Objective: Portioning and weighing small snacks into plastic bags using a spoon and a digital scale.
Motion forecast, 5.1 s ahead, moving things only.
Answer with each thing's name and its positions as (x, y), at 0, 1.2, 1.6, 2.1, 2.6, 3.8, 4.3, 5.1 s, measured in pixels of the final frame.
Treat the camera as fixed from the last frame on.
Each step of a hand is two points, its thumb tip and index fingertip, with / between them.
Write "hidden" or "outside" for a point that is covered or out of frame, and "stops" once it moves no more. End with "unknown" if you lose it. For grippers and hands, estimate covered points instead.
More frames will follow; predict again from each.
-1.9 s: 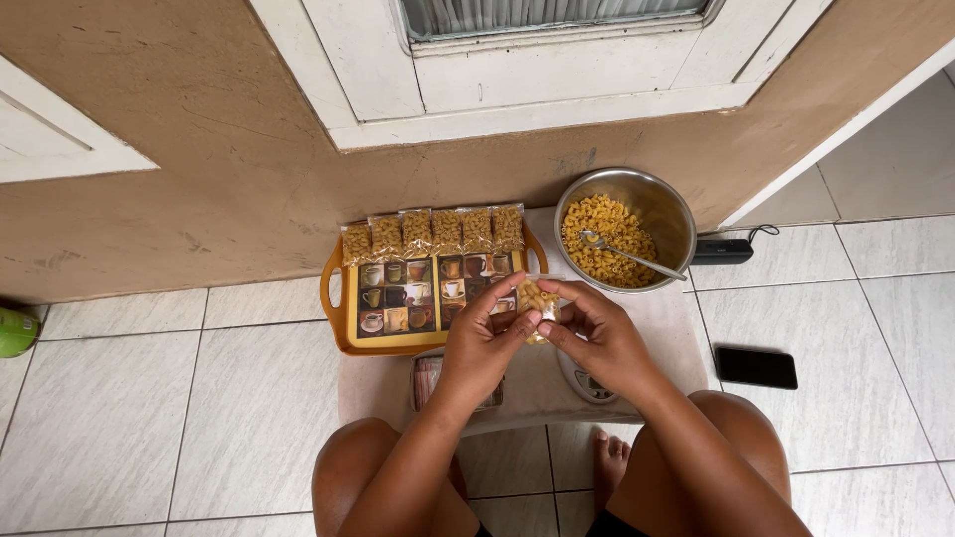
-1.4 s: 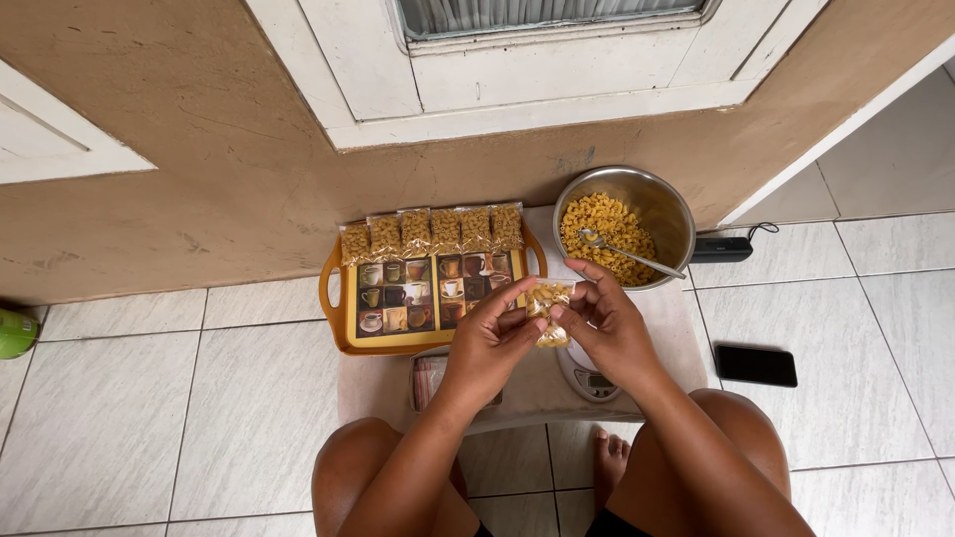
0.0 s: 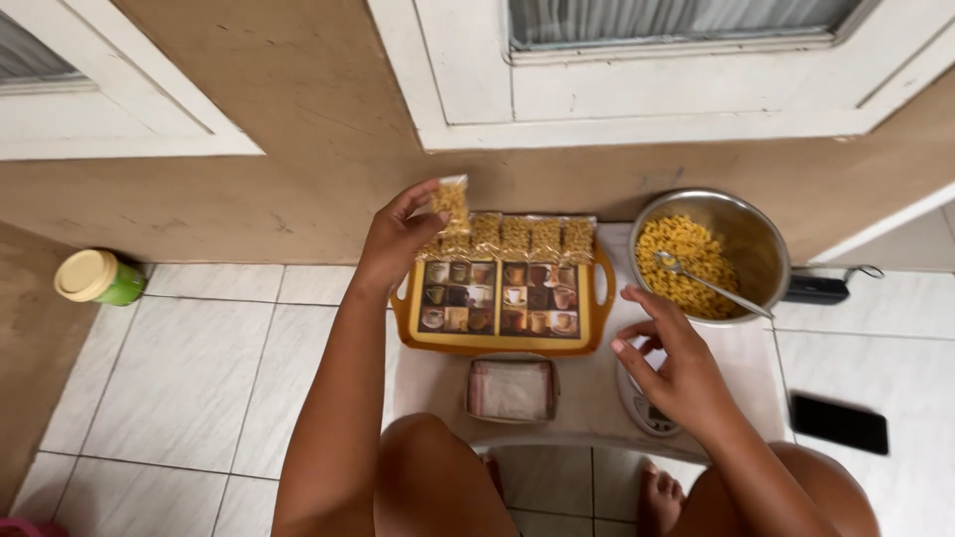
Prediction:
sealed clear bag of yellow snacks: (449, 204) (429, 235) (431, 235) (428, 242) stops
left hand: (445, 218)/(435, 180) (421, 234)/(429, 219) (420, 234)/(430, 221) (495, 276)/(490, 253) (626, 378)/(655, 426) (501, 394)/(519, 364) (499, 383)/(518, 370) (545, 338)/(545, 338)
right hand: (619, 346)/(631, 287) (593, 347)/(595, 294) (598, 345)/(600, 292) (621, 347)/(618, 305) outside/(575, 401) (622, 367)/(620, 316) (623, 370)/(618, 327) (602, 390)/(602, 340)

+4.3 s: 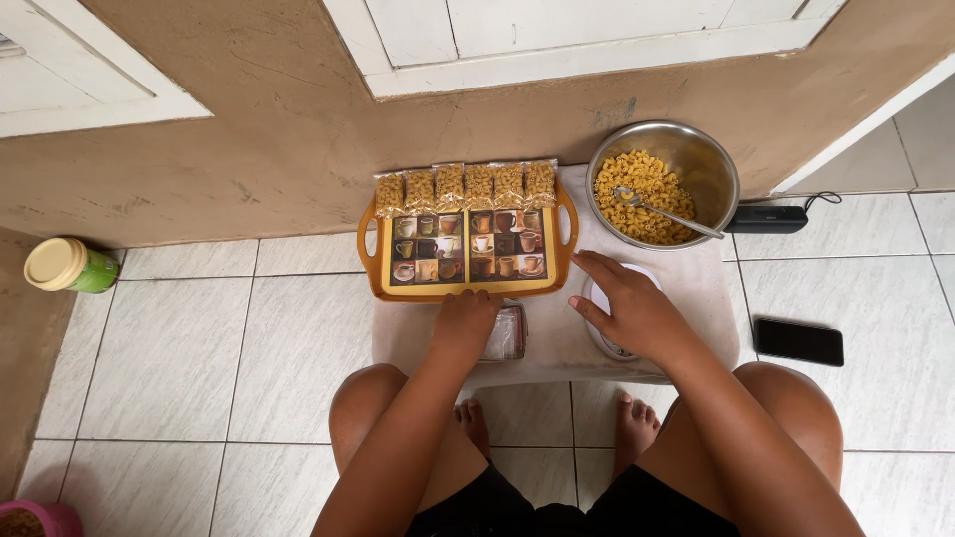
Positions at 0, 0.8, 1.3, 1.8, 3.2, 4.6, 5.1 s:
small clear zip bag: hidden (520, 282) (559, 239) (577, 287) hidden (565, 282) (567, 286)
left hand: (473, 326)/(490, 313) (503, 270)/(504, 271) (533, 253)/(500, 235) (579, 299)/(576, 285) (566, 292)/(568, 290) (570, 287)/(571, 295) (568, 289)/(562, 299)
right hand: (578, 294)/(573, 255) (559, 314)/(559, 269) (588, 263)/(581, 260) (584, 288)/(584, 255) (596, 288)/(618, 235) (582, 290)/(577, 284) (578, 300)/(571, 292)

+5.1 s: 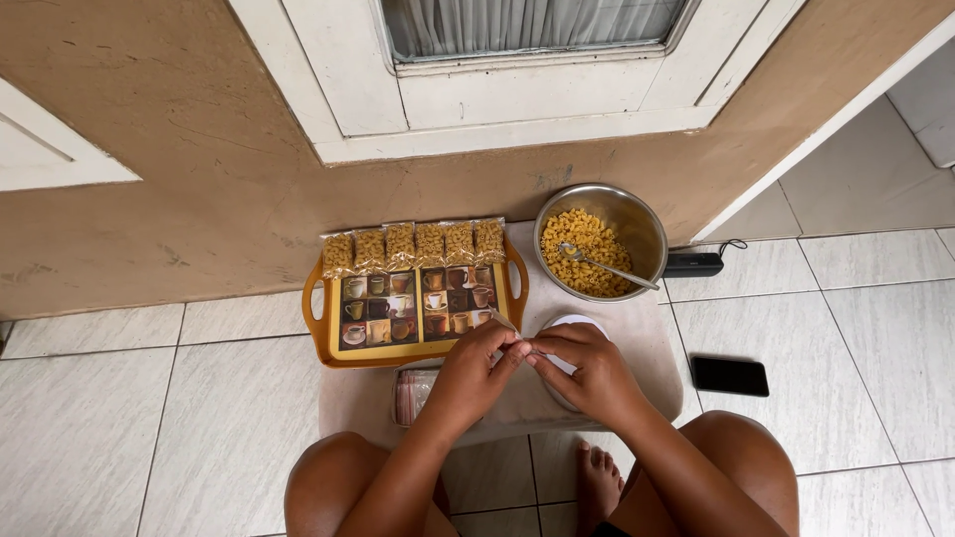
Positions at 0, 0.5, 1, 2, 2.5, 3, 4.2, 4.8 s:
small clear zip bag: (521, 340) (522, 336) (528, 331) (532, 345) (530, 367) (528, 372) (539, 348) (504, 326)
left hand: (522, 343)/(517, 353) (528, 349)/(523, 354) (534, 358)/(520, 352) (535, 366)/(528, 313) (540, 380)/(552, 354) (543, 386)/(550, 363) (536, 371)/(541, 328) (522, 343)/(504, 302)
right hand: (532, 353)/(525, 346) (536, 349)/(532, 348) (549, 339)/(545, 342) (565, 338)/(546, 326) (544, 376)/(525, 374) (549, 378)/(519, 373) (546, 367)/(526, 357) (626, 273)/(638, 270)

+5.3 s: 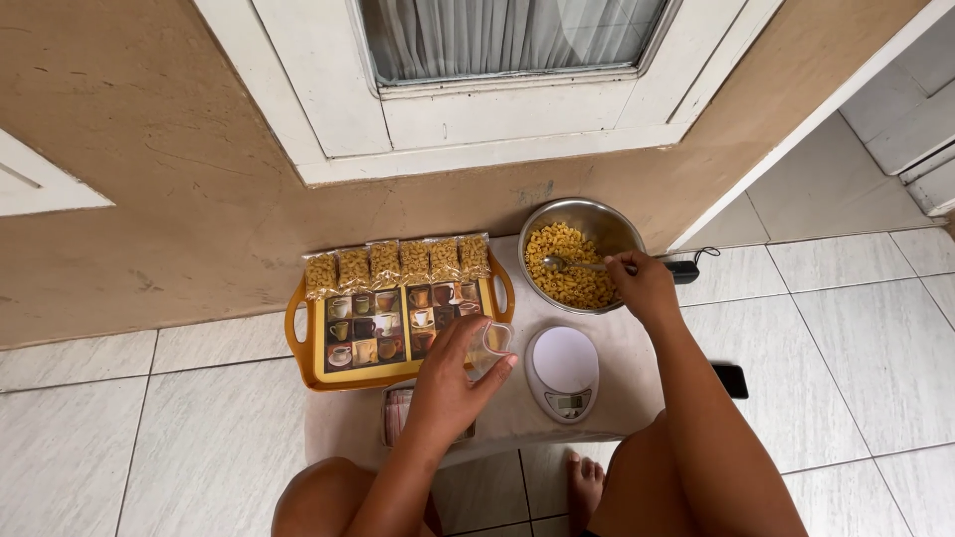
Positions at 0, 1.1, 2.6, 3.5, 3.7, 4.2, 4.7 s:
long metal spoon: (588, 265) (588, 256) (588, 250) (565, 279) (553, 302) (604, 252) (596, 253)
right hand: (606, 259)/(608, 263) (627, 248)/(617, 248) (619, 244)/(606, 244) (623, 258)/(599, 262) (598, 286)/(577, 292) (621, 245)/(610, 251) (623, 247)/(605, 249)

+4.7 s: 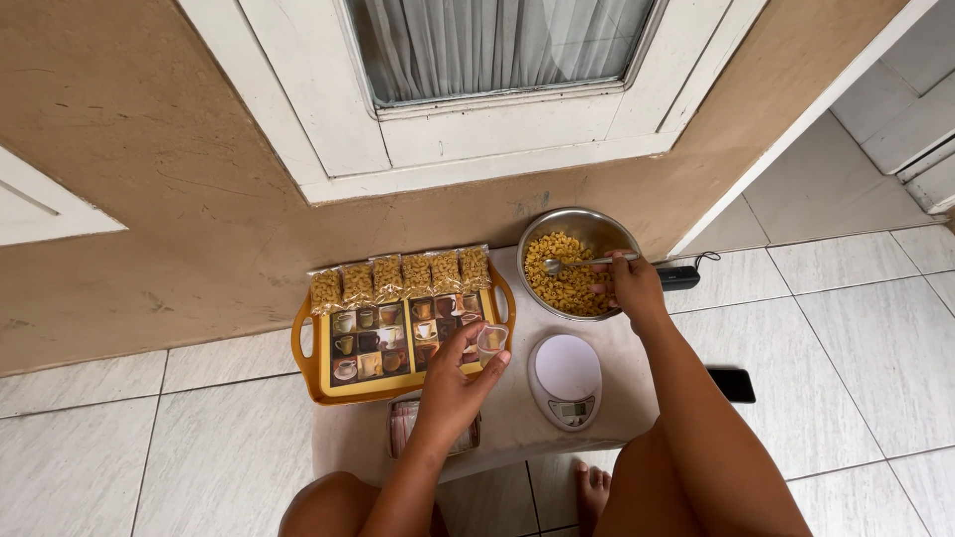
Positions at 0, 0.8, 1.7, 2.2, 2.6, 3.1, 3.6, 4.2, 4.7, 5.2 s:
long metal spoon: (591, 261) (592, 262) (558, 308) (597, 261) (589, 263) (589, 263) (592, 263) (591, 259) (567, 282) (587, 259)
right hand: (620, 255)/(603, 257) (621, 255)/(605, 256) (599, 298)/(578, 301) (623, 255)/(611, 255) (618, 258)/(602, 258) (619, 259)/(604, 259) (622, 258)/(608, 258) (625, 255)/(609, 255) (616, 268)/(593, 271) (629, 257)/(608, 255)

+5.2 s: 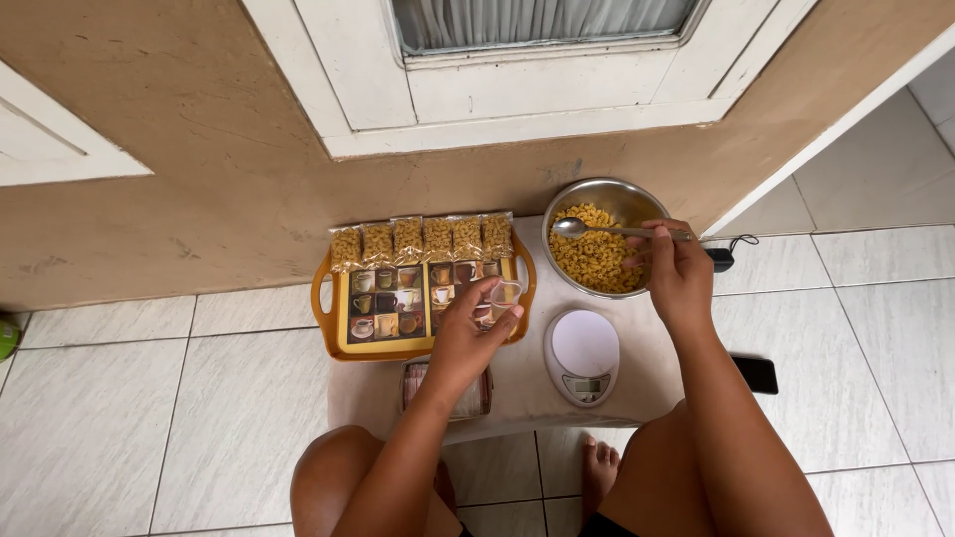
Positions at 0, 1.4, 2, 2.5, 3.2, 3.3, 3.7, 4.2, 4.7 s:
small clear zip bag: (503, 297) (480, 275) (494, 275) stops
long metal spoon: (618, 230) (627, 224) (568, 251) (624, 233) (623, 237) (624, 236) (625, 228) (568, 255) (620, 230)
left hand: (522, 313)/(500, 282) (495, 293)/(472, 262) (512, 289)/(493, 260) (503, 289)/(484, 260) (501, 295)/(480, 263) (500, 294)/(481, 262) (507, 297)/(487, 263) (509, 304)/(490, 271) (509, 292)/(490, 260)
right hand: (664, 230)/(641, 226) (663, 224)/(646, 222) (622, 245)/(603, 245) (656, 228)/(640, 228) (656, 232)/(641, 234) (655, 232)/(641, 232) (666, 225)/(647, 225) (616, 249)/(598, 252) (652, 222)/(638, 225)

